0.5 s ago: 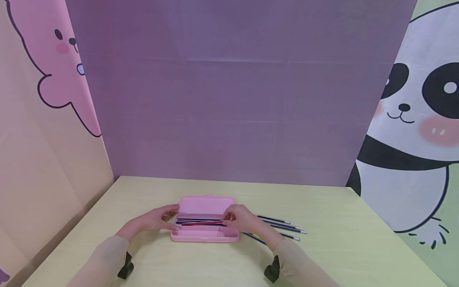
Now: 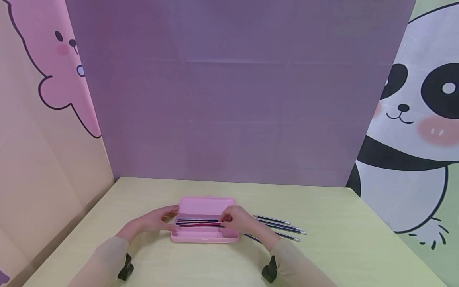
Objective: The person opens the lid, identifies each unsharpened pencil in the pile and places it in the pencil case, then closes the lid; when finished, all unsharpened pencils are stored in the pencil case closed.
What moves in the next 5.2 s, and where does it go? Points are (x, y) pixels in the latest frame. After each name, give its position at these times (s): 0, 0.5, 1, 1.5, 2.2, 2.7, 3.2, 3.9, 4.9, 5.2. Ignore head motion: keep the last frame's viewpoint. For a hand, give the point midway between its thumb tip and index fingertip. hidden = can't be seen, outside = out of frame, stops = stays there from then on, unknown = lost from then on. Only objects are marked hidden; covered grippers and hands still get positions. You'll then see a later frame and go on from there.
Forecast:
right hand: (230, 220) (229, 221) (230, 218) (238, 215) (254, 213) (265, 215) (273, 219) (279, 231) (284, 240) (285, 239)

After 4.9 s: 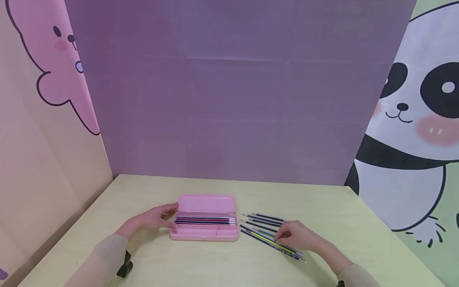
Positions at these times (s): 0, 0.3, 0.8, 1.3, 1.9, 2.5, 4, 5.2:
dark blue unsharpened pencil: (270, 238) (269, 237) (270, 237) (270, 233) (268, 226) (262, 221) (223, 214) (205, 216)
right hand: (283, 238) (283, 237) (284, 238) (286, 234) (285, 226) (280, 220) (244, 212) (227, 211)

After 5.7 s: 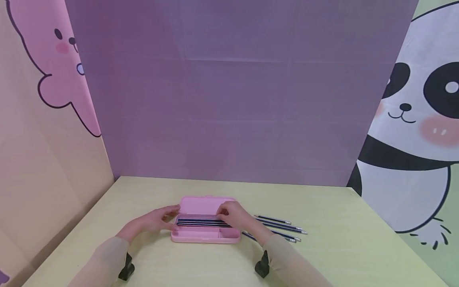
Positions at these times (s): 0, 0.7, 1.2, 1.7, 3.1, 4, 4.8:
right hand: (226, 214) (230, 212) (238, 214) (252, 215) (282, 241) (289, 251) (293, 249)

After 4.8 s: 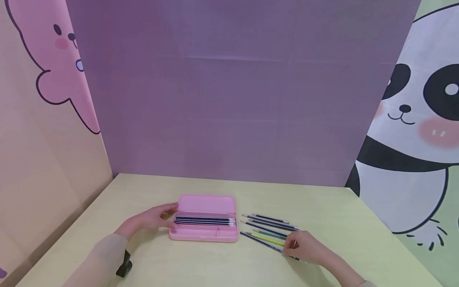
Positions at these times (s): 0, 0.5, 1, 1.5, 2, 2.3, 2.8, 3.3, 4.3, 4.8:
dark blue patterned unsharpened pencil: (270, 246) (271, 246) (272, 236) (268, 226) (260, 216) (253, 212) (243, 208) (229, 211) (208, 218) (205, 219)
right hand: (290, 249) (290, 249) (291, 240) (288, 230) (281, 219) (275, 214) (265, 210) (250, 211) (231, 215) (227, 216)

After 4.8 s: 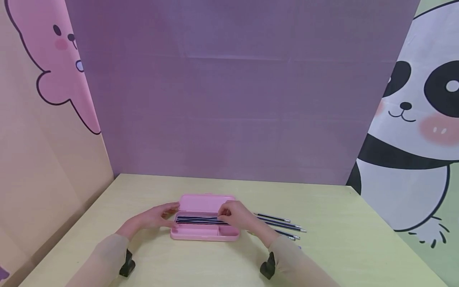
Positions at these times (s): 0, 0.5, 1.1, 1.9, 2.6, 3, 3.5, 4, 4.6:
right hand: (228, 215) (227, 215) (232, 210) (242, 197) (241, 193) (241, 190) (245, 189) (247, 199) (243, 212)

